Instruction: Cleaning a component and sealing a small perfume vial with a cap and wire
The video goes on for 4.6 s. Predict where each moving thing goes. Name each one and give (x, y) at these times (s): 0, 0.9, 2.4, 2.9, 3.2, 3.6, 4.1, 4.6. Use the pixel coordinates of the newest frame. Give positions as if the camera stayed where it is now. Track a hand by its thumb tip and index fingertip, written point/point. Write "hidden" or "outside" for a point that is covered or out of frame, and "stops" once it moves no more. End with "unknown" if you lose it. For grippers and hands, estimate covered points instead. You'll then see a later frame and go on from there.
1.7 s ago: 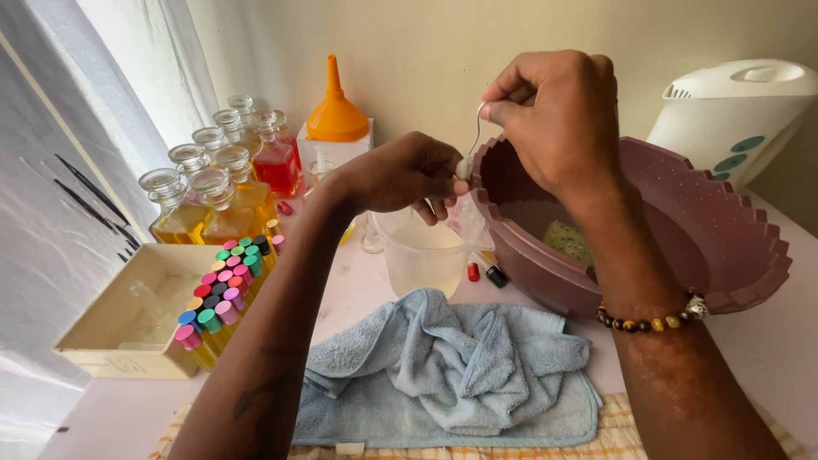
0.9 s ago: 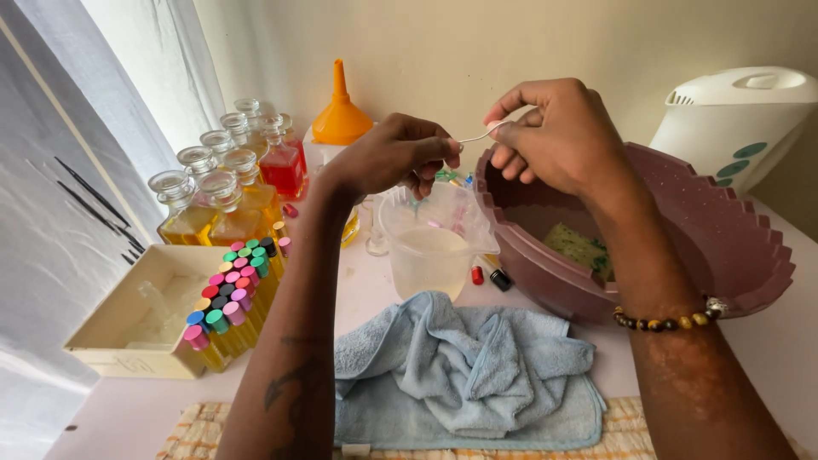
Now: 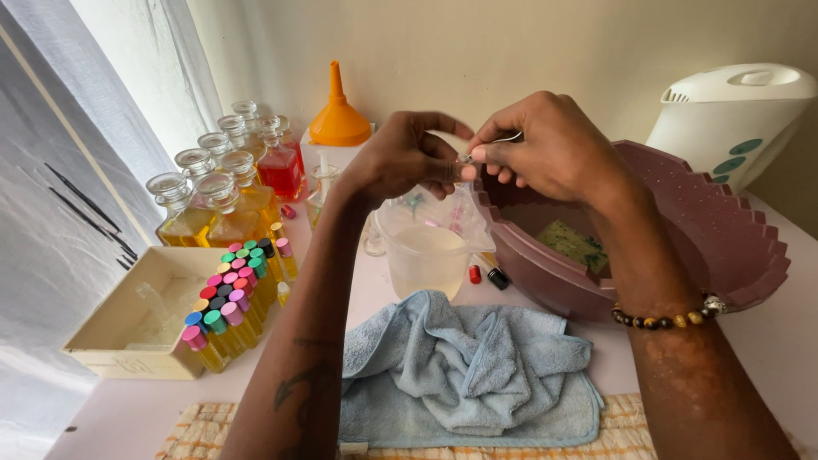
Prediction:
bent wire with white cotton tip: (489, 147) (497, 104) (490, 113) (490, 105) (486, 103) (488, 95) (489, 131) (490, 158)
small red metallic vial cap: (461, 162) (461, 115) (478, 111) (471, 103) (464, 104) (469, 95) (455, 142) (465, 181)
left hand: (476, 179)/(472, 145) (457, 96)/(475, 138) (476, 98)/(480, 120) (464, 88)/(480, 130) (484, 114)/(467, 105) (473, 98)/(477, 96) (459, 152)/(447, 139) (466, 182)/(462, 182)
right hand: (483, 159)/(473, 156) (476, 105)/(475, 112) (492, 100)/(486, 107) (487, 102)/(485, 100) (486, 108)/(473, 108) (488, 97)/(474, 102) (493, 128)/(480, 126) (484, 165)/(488, 171)

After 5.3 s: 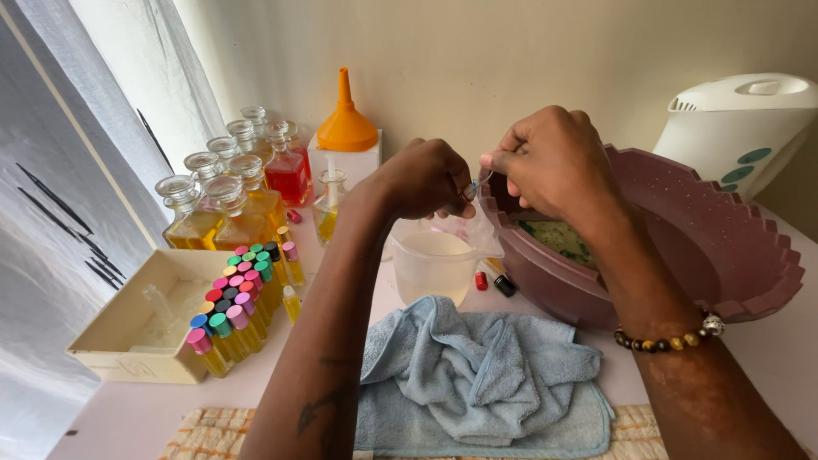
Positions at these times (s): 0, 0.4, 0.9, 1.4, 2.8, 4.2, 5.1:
bent wire with white cotton tip: (487, 175) (498, 154) (485, 174) (489, 160) (485, 149) (481, 162) (484, 160)
small red metallic vial cap: (467, 194) hidden hidden hidden (465, 162) (461, 151) (460, 144)
left hand: (460, 213)/(464, 204) (452, 246)/(446, 235) (435, 257)/(440, 240) (456, 227)/(453, 240) (478, 171)/(465, 188) (466, 157)/(465, 170) (467, 161)/(461, 180)
right hand: (497, 164)/(493, 171) (496, 137)/(511, 147) (478, 157)/(493, 172) (484, 140)/(500, 156) (476, 135)/(485, 149) (494, 164)/(489, 174) (495, 154)/(485, 162)

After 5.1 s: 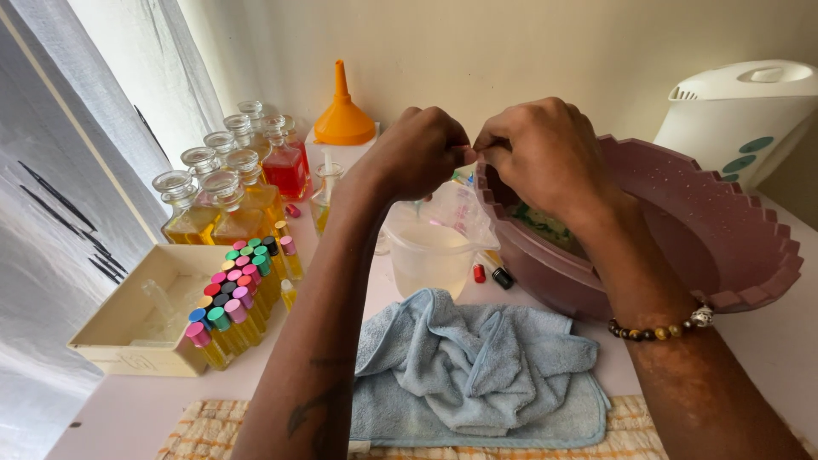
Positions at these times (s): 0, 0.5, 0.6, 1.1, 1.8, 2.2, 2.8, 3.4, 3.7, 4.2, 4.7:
bent wire with white cotton tip: (481, 152) (477, 138) (481, 129) (481, 161) (485, 131) (489, 149) (481, 139) (492, 137) (518, 130) (507, 133) (494, 143)
small red metallic vial cap: (457, 135) (457, 132) (457, 117) (459, 119) (461, 121) (459, 124) (456, 128) (467, 137) (439, 138) hidden hidden
left hand: (465, 153)/(458, 172) (457, 137)/(449, 150) (461, 124)/(461, 128) (468, 171)/(470, 191) (460, 126)/(463, 131) (476, 134)/(473, 148) (463, 127)/(460, 139) (481, 124)/(469, 160) (454, 151)/(451, 137) (432, 243)/(439, 238) (430, 238)/(437, 232)
right hand: (492, 145)/(482, 153) (484, 138)/(478, 138) (491, 138)/(483, 137) (489, 155)/(471, 152) (492, 130)/(481, 132) (502, 153)/(486, 152) (488, 140)/(480, 140) (497, 136)/(496, 139) (510, 137)/(514, 144) (500, 139)/(499, 139) (490, 150)/(489, 156)

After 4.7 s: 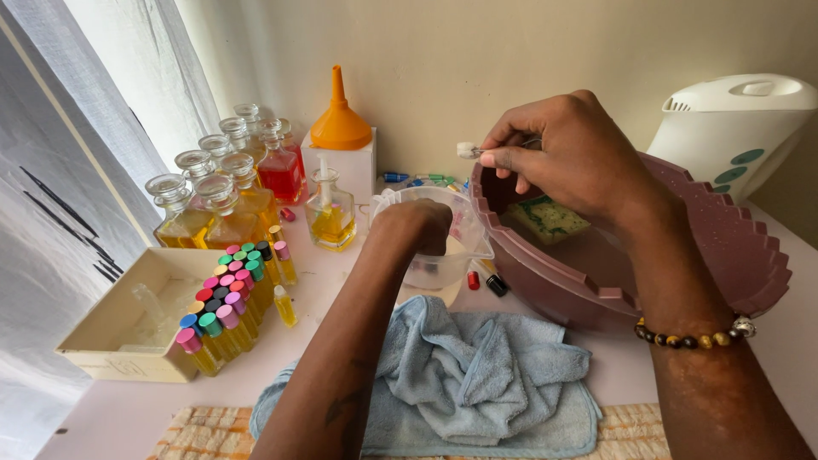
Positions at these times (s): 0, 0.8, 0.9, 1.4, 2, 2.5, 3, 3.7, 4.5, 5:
bent wire with white cotton tip: (489, 152) (503, 130) (503, 126) (480, 158) (472, 155) (472, 155) (473, 144) (478, 132) (476, 128) (479, 186)
small red metallic vial cap: hidden hidden (449, 204) (451, 171) (450, 162) (448, 155) (453, 139) (452, 128) (450, 114) hidden
left hand: (425, 243)/(432, 237) (450, 238)/(444, 233) (455, 221)/(454, 212) (462, 183)/(459, 174) (445, 170)/(456, 179) (449, 154)/(448, 170) (454, 135)/(461, 155) (467, 100)/(465, 144) (466, 116)/(458, 126) (460, 193)/(450, 215)
right hand: (485, 159)/(484, 165) (498, 130)/(496, 137) (498, 127)/(499, 138) (478, 161)/(473, 169) (474, 158)/(464, 160) (487, 151)/(480, 162) (486, 141)/(482, 154) (485, 129)/(486, 145) (483, 131)/(480, 143) (480, 180)/(475, 190)

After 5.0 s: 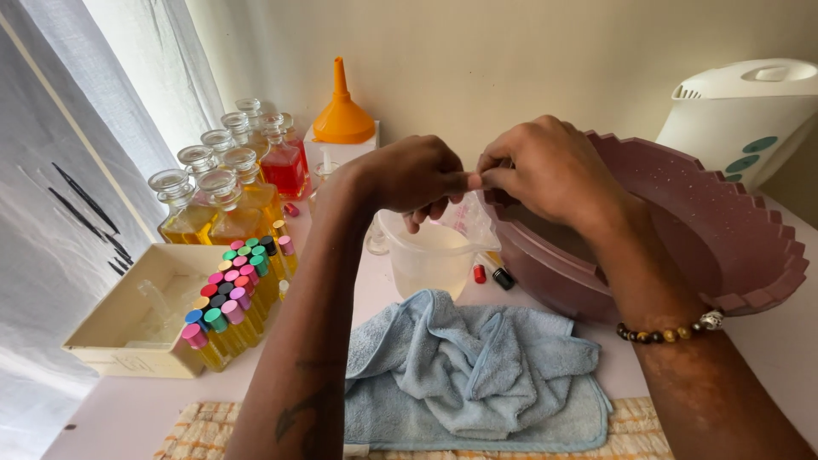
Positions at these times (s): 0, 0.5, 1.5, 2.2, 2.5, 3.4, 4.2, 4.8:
bent wire with white cotton tip: (484, 178) (483, 131) (470, 133) (464, 121) (478, 112) (485, 129) (478, 148) (487, 176)
small red metallic vial cap: hidden hidden hidden hidden hidden (464, 114) (460, 156) (449, 189)
left hand: (466, 186)/(455, 208) (478, 98)/(466, 143) (463, 94)/(465, 134) (442, 109)/(452, 141) (454, 107)/(445, 148) (454, 87)/(474, 130) (455, 141)/(452, 170) (461, 176)/(449, 199)
right hand: (486, 171)/(480, 183) (491, 146)/(484, 150) (467, 165)/(462, 182) (474, 133)/(478, 144) (469, 122)/(467, 114) (461, 103)/(475, 127) (468, 152)/(465, 159) (495, 197)/(482, 177)

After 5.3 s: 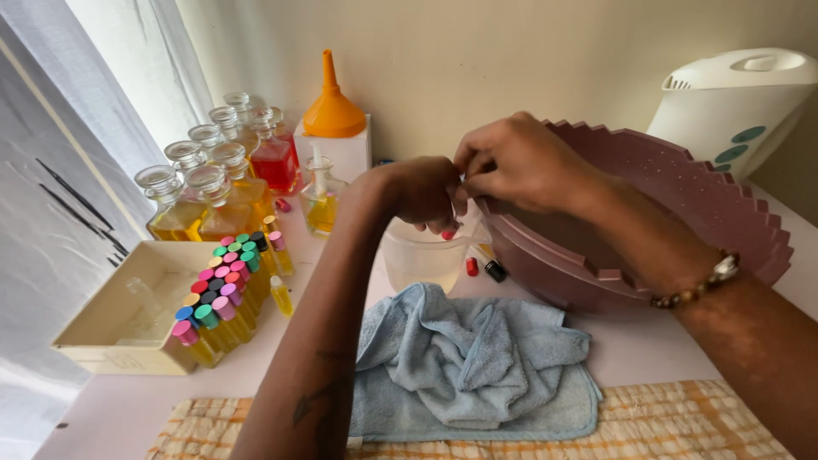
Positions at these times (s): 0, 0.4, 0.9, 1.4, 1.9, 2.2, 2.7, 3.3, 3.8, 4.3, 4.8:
bent wire with white cotton tip: (461, 183) (460, 178) (458, 170) (455, 163) (478, 138) (466, 176) (468, 164) (437, 117) (501, 115) (494, 113) (491, 114)
small red metallic vial cap: (449, 233) hidden hidden hidden hidden hidden hidden (460, 122) (468, 113) stops
left hand: (455, 229)/(459, 221) (446, 218)/(454, 209) (431, 208)/(443, 208) (441, 199)/(449, 202) (470, 163)/(447, 182) (453, 216)/(452, 223) (439, 176)/(448, 185) (453, 132)/(447, 125) (472, 100)/(468, 115) (462, 93)/(463, 109) (466, 93)/(452, 144)
right hand: (462, 190)/(454, 181) (450, 231)/(454, 216) (444, 239)/(449, 235) (455, 148)/(451, 142) (491, 125)/(496, 126) (483, 157)/(479, 152) (490, 175)/(470, 149) (473, 128)/(465, 123) (480, 118)/(477, 110) (471, 112)/(469, 112) (472, 112)/(478, 122)

